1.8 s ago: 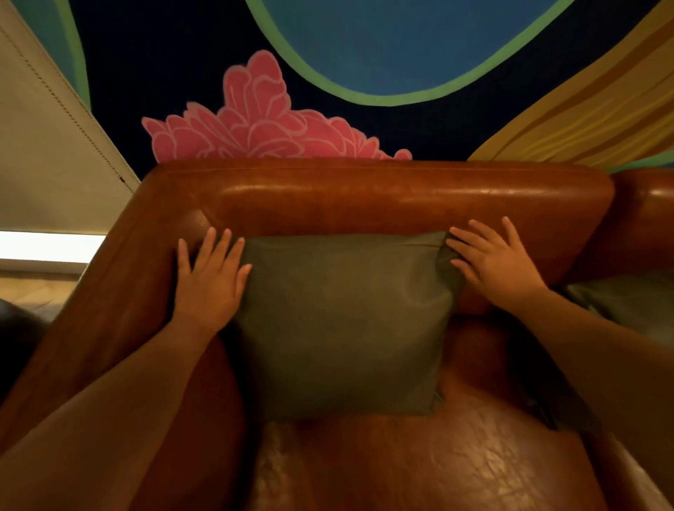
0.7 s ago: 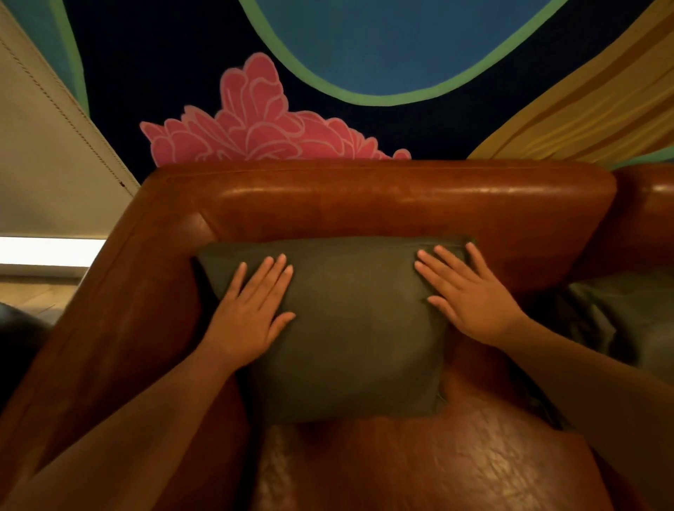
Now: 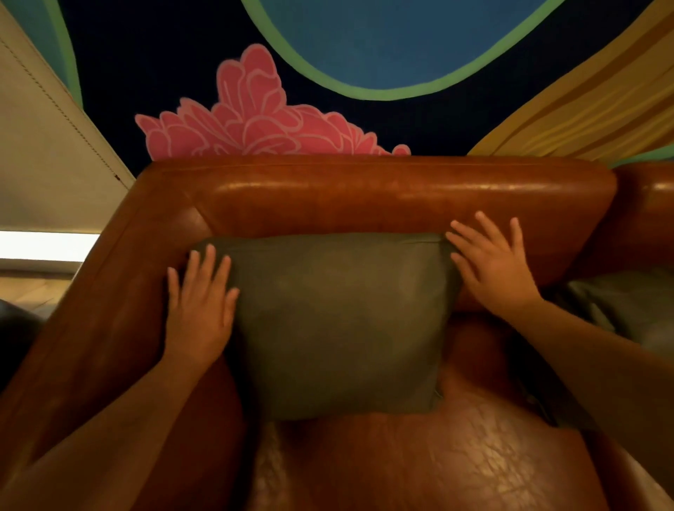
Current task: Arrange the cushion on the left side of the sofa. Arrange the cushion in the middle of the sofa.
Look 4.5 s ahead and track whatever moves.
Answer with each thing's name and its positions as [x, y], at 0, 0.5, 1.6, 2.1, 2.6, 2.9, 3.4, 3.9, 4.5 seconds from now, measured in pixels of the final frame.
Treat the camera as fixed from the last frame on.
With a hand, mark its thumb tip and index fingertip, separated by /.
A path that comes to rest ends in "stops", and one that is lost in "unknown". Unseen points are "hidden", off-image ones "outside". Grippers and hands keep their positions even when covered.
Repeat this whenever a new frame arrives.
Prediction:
gray-green square cushion: [627, 329] [627, 329] [627, 329] [627, 329] [627, 329] outside outside outside outside
left hand: [232, 287]/[223, 260] [186, 266]/[193, 256] [273, 214]/[268, 191] [542, 264]/[526, 238] [641, 297]/[613, 273] [631, 296]/[594, 277] [602, 340]/[589, 317] [608, 310]/[618, 306] [615, 300]/[608, 295]
right hand: [455, 254]/[451, 234] [477, 245]/[468, 239] [475, 239]/[473, 205] outside outside [656, 307]/[627, 291] [622, 339]/[597, 315] [666, 295]/[644, 303] [625, 313]/[618, 298]

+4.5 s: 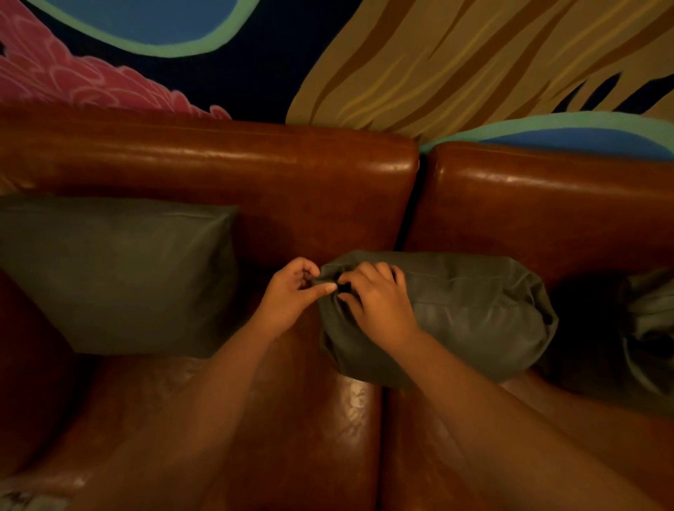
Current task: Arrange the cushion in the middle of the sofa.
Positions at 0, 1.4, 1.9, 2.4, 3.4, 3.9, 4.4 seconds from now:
gray-green square cushion: [435, 317] [435, 318] [432, 314] [442, 300] [445, 306] stops
left hand: [331, 283]/[319, 279] [315, 279]/[314, 281] [291, 312]/[297, 308] [318, 333]/[320, 331] [323, 350]/[325, 345] [326, 341]/[327, 329] [314, 344]/[316, 336]
right hand: [342, 296]/[343, 282] [344, 294]/[353, 279] [281, 322]/[277, 321] [325, 313]/[326, 312] [348, 305]/[337, 312] [354, 304]/[340, 311] [357, 299]/[342, 307]

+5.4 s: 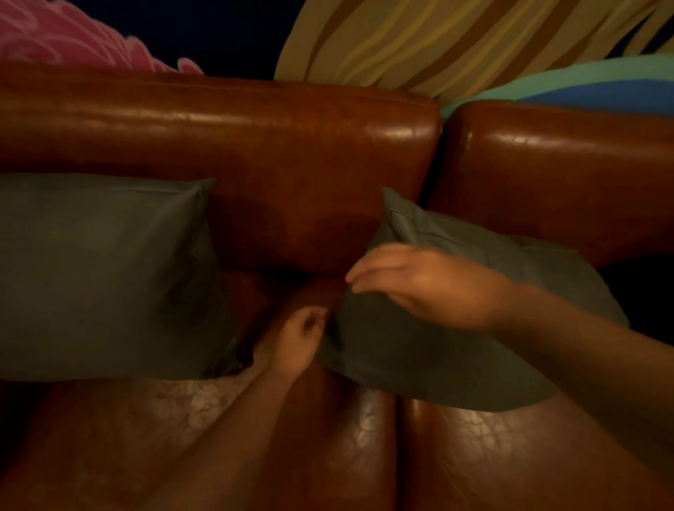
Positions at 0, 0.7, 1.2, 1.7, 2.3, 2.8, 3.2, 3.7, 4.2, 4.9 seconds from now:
gray-green square cushion: [469, 314] [478, 318] [470, 317] [446, 316] [430, 311] [435, 308] [456, 308] [442, 308] [461, 301] [461, 306]
left hand: [320, 323]/[326, 314] [373, 262]/[379, 244] [337, 250]/[344, 256] [293, 218]/[297, 207] [560, 275]/[547, 270] [553, 252]/[537, 259] [560, 277]/[540, 280] [583, 265]/[575, 258] [617, 215]/[611, 219] [590, 234]/[594, 238]
right hand: [378, 281]/[355, 284] [453, 232]/[446, 237] [446, 215]/[442, 223] [488, 228]/[478, 227] [586, 285]/[557, 288] [566, 281]/[544, 281] [637, 257]/[631, 241] [629, 239]/[639, 228] [612, 246]/[617, 249] [599, 261]/[637, 261]

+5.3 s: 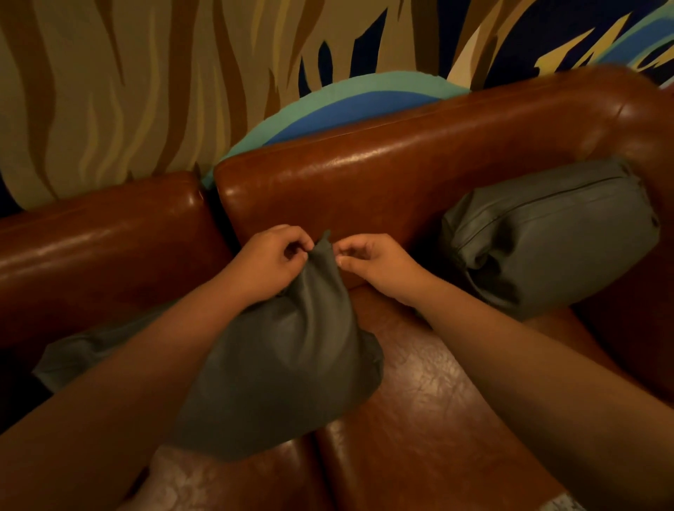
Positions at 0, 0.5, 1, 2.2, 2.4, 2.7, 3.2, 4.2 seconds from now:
gray-green square cushion: [242, 358] [237, 357] [234, 359] [240, 333] [240, 330] [229, 338] stops
left hand: [304, 252]/[312, 251] [302, 244]/[298, 249] [296, 240]/[292, 247] unknown
right hand: [334, 260]/[324, 255] [312, 246]/[309, 244] [322, 253]/[323, 242] unknown

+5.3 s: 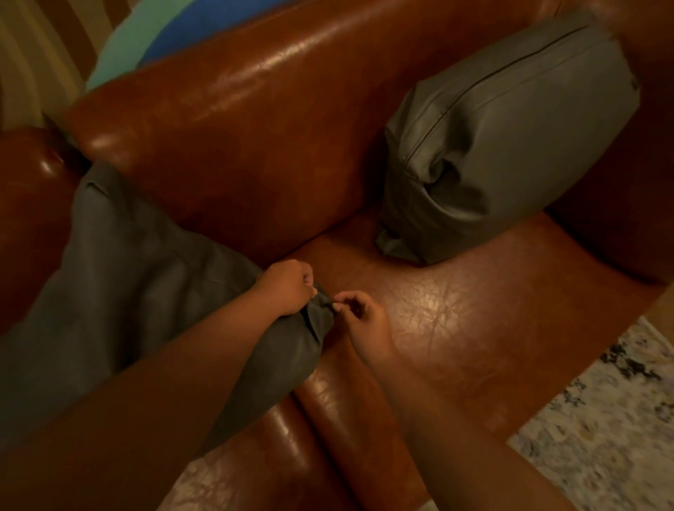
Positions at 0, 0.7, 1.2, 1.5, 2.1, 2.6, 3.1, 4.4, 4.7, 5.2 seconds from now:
gray-green square cushion: [153, 321] [154, 327] [151, 328] [150, 324] [154, 327] [164, 326] [172, 349] [198, 341] [198, 336] [150, 360]
left hand: [314, 289]/[308, 292] [303, 283]/[300, 282] [305, 280]/[299, 280] [315, 294]/[308, 298] [314, 294]/[312, 295] [334, 246]/[336, 243] [242, 235]/[237, 175] [54, 328]/[67, 307] [17, 350]/[30, 348] outside
right hand: [336, 307]/[335, 299] [320, 312]/[314, 308] [319, 312]/[318, 299] [353, 302]/[353, 293] [356, 311]/[350, 301] [351, 307]/[345, 281] [341, 308]/[329, 298] [368, 317]/[360, 309] [373, 319]/[363, 322] [213, 190]/[191, 155]

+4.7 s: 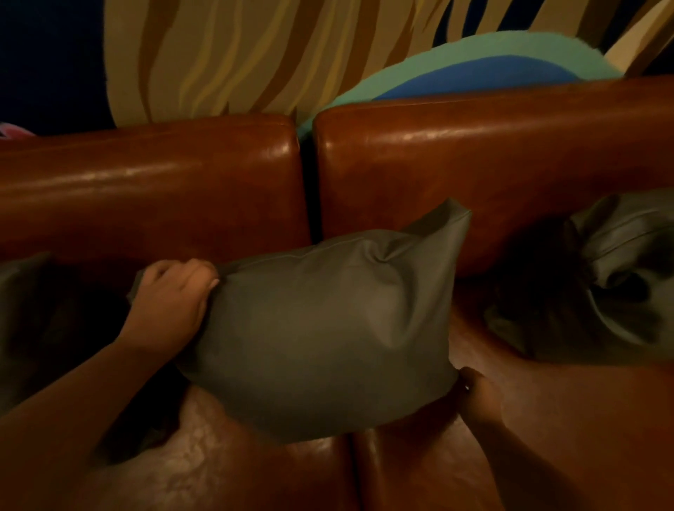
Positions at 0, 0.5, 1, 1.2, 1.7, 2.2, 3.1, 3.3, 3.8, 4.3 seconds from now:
gray-green square cushion: [316, 329] [320, 338] [320, 338] [315, 326] [319, 336] [316, 338] [319, 335] [321, 325] [319, 295] [321, 315]
left hand: [209, 278]/[209, 280] [177, 282]/[188, 254] [146, 263]/[158, 255] [152, 251]/[159, 240] [140, 251]/[145, 261] [129, 261]/[133, 266] [296, 356]/[273, 309] [301, 326]/[275, 282] [300, 272]/[276, 230] [319, 310]/[317, 261]
right hand: [462, 387]/[450, 385] [451, 223]/[441, 189] [455, 233]/[458, 248] [447, 236]/[444, 246] [488, 244]/[480, 228] [477, 248]/[472, 241] [380, 339]/[393, 296] [357, 309]/[373, 270] [348, 260]/[363, 221] [331, 298]/[337, 255]

